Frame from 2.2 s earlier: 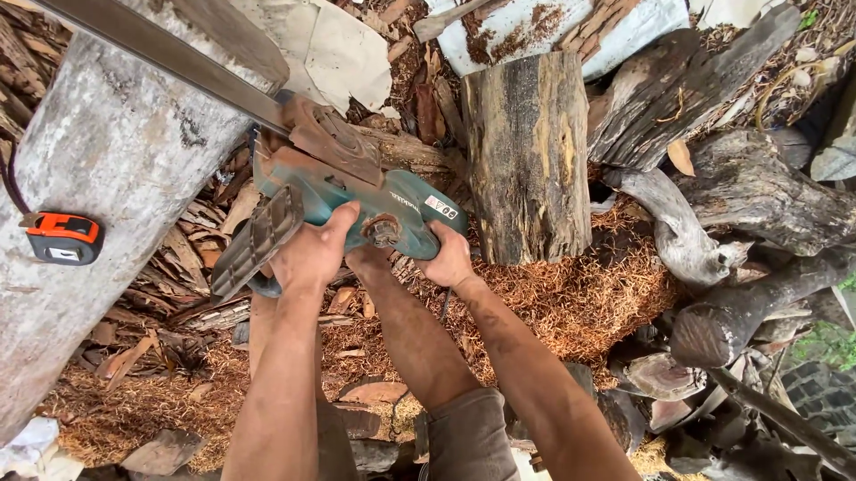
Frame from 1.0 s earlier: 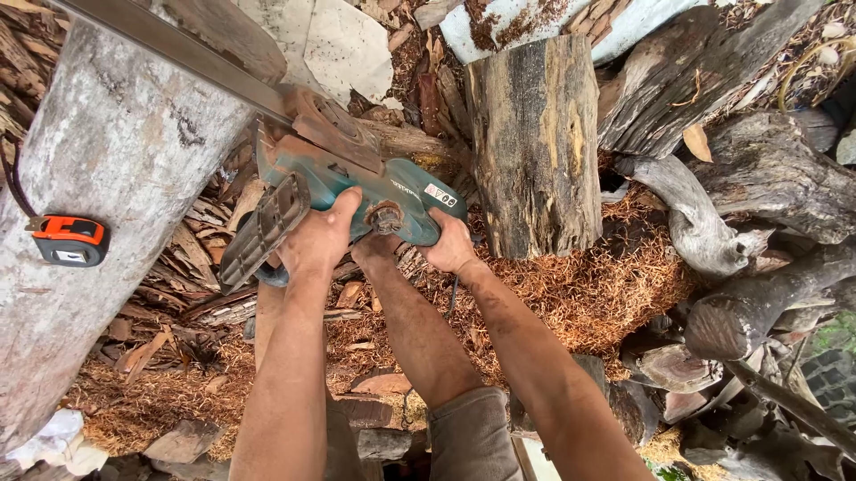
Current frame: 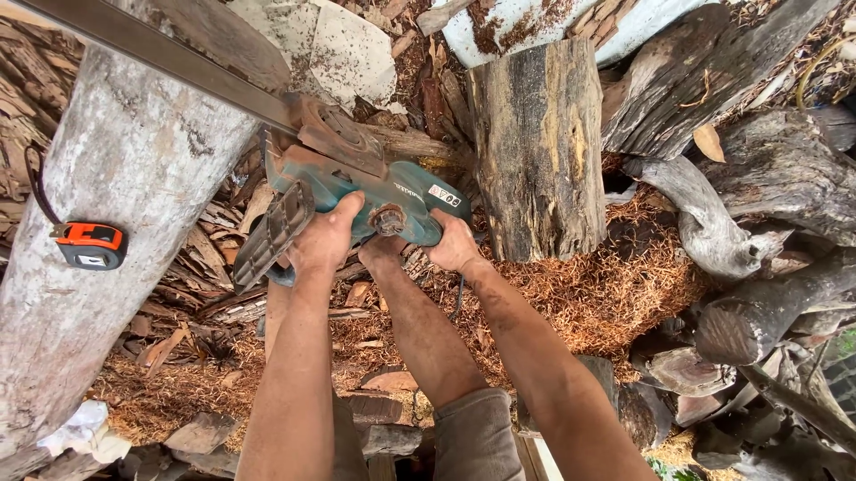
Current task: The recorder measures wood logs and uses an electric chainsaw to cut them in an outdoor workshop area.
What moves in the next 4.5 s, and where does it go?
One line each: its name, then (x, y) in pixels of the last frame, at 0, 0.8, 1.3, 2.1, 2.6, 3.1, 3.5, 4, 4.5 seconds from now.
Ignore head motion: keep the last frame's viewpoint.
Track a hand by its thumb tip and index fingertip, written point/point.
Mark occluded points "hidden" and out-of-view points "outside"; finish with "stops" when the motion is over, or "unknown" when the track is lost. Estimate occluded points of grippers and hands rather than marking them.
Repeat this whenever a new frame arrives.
teal electric chainsaw: (334, 172) (344, 156) (343, 154) (333, 154) (329, 155) (330, 149) (332, 145) (342, 140) (347, 137)
left hand: (363, 197)/(319, 196) (357, 175)/(331, 197) (356, 176)/(334, 197) (348, 175)/(325, 204) (347, 173)/(321, 194) (342, 166)/(326, 179) (341, 160)/(323, 173) (345, 151)/(325, 166) (350, 146)/(333, 166)
right hand: (423, 244)/(421, 222) (421, 247)/(427, 219) (433, 244)/(427, 210) (426, 232)/(421, 199) (425, 229)/(418, 195) (426, 240)/(415, 209) (426, 244)/(420, 210) (412, 250)/(424, 216) (409, 250)/(420, 219)

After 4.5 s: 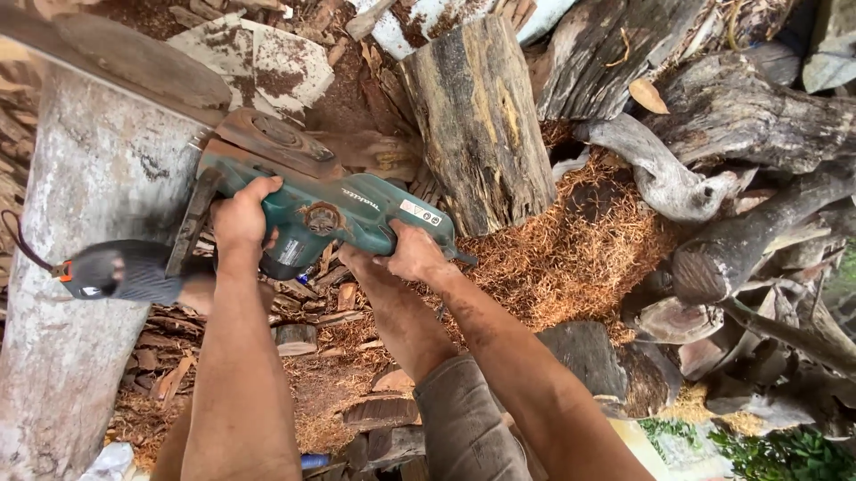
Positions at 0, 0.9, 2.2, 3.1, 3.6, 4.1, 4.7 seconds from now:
teal electric chainsaw: (281, 170) (305, 179) (311, 188) (307, 188) (294, 183) stops
left hand: (279, 179)/(273, 201) (315, 194)/(312, 211) (314, 195)/(315, 212) (310, 195)/(311, 211) (303, 192)/(299, 212) (307, 194)/(299, 213) (299, 194)/(296, 209)
right hand: (375, 264)/(385, 229) (421, 233)/(407, 208) (431, 256)/(413, 227) (431, 260)/(414, 232) (405, 237)/(395, 214) (404, 240)/(397, 217) (409, 247)/(399, 220)

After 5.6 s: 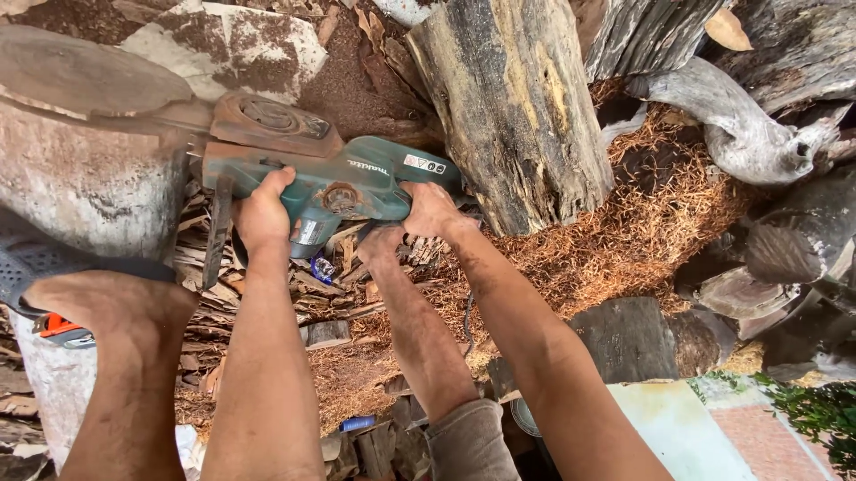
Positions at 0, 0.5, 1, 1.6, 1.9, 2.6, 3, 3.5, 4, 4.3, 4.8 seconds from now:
right hand: (411, 224)/(398, 191) (406, 226)/(401, 196) (420, 234)/(406, 206) (415, 240)/(404, 219) (418, 239)/(402, 211) (415, 227)/(400, 199) stops

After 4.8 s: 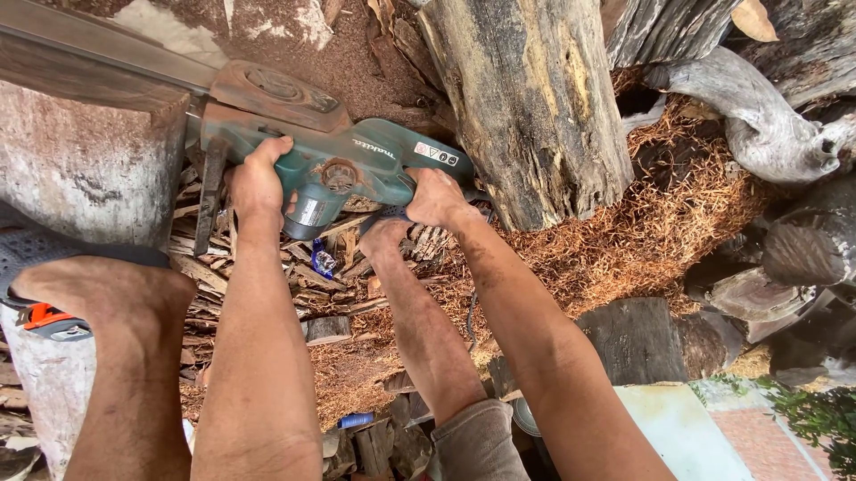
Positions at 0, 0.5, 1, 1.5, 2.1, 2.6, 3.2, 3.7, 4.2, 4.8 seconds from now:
teal electric chainsaw: (285, 131) (288, 132) (290, 133) (288, 136) (289, 134) (316, 145) (386, 114) (393, 139) (348, 131) (348, 131)
orange and black tape measure: (55, 322) (55, 322) (55, 322) (55, 322) (55, 322) (55, 322) (55, 322) (55, 322) (55, 322) outside
left hand: (286, 138)/(281, 159) (290, 138)/(282, 159) (289, 139)/(283, 159) (289, 141)/(292, 160) (291, 139)/(293, 158) (316, 152)/(305, 170) (404, 114)/(361, 130) (232, 219)/(212, 203) (90, 327)/(61, 307) (93, 293)/(38, 265)
right hand: (414, 214)/(401, 184) (414, 213)/(403, 187) (409, 217)/(403, 186) (417, 216)/(403, 187) (422, 222)/(407, 189) (418, 221)/(420, 187) (446, 215)/(456, 181) (464, 234)/(483, 186) (440, 330)/(459, 289) (489, 396)/(496, 374)

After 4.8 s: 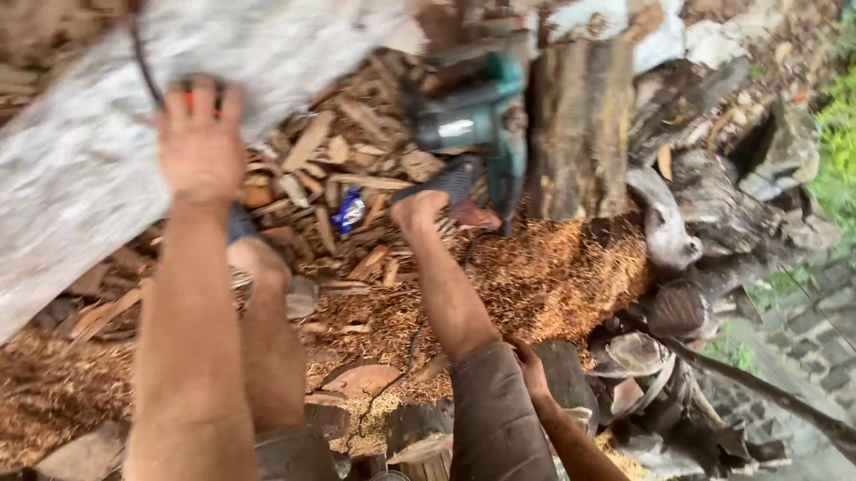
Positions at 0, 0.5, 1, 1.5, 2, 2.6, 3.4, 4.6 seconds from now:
orange and black tape measure: (201, 102) (280, 453) outside outside outside outside outside outside
left hand: (229, 145)/(223, 93) (300, 465)/(302, 371) outside/(160, 436) outside outside outside outside outside
right hand: (505, 347)/(505, 334) (516, 326)/(522, 316) (235, 458)/(247, 435) (290, 336)/(287, 315) outside outside outside unknown

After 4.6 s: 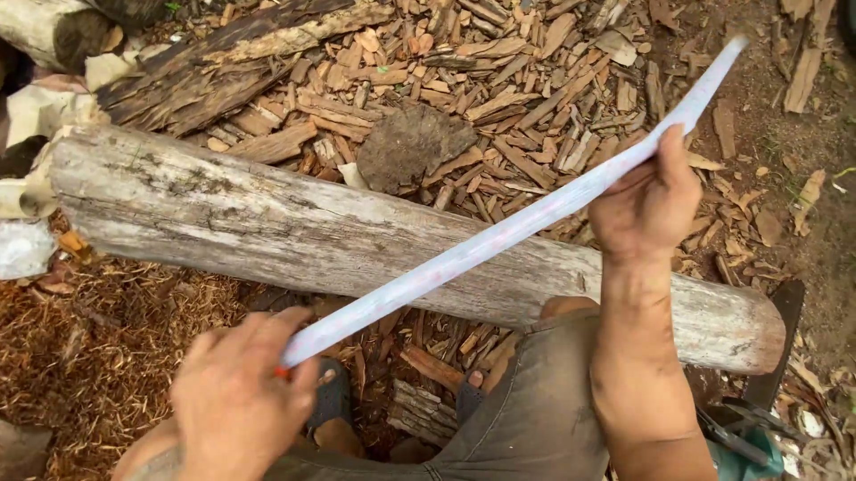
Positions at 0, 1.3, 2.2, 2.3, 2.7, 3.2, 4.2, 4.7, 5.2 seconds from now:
orange and black tape measure: (274, 366) (241, 372) (256, 357) (257, 355) (261, 354) (264, 353) (275, 354) (403, 280) (376, 312)
left hand: (312, 351)/(302, 317) (271, 363)/(241, 363) (283, 350)/(251, 349) (285, 349)/(252, 346) (288, 350)/(256, 346) (292, 346)/(259, 346) (285, 349)/(256, 333) unknown
right hand: (672, 133)/(643, 151) (780, 172)/(716, 202) (772, 160)/(707, 198) (771, 160)/(707, 194) (770, 157)/(709, 190) (776, 166)/(712, 202) (811, 167)/(728, 197) (693, 186)/(667, 211) (817, 220)/(784, 209)

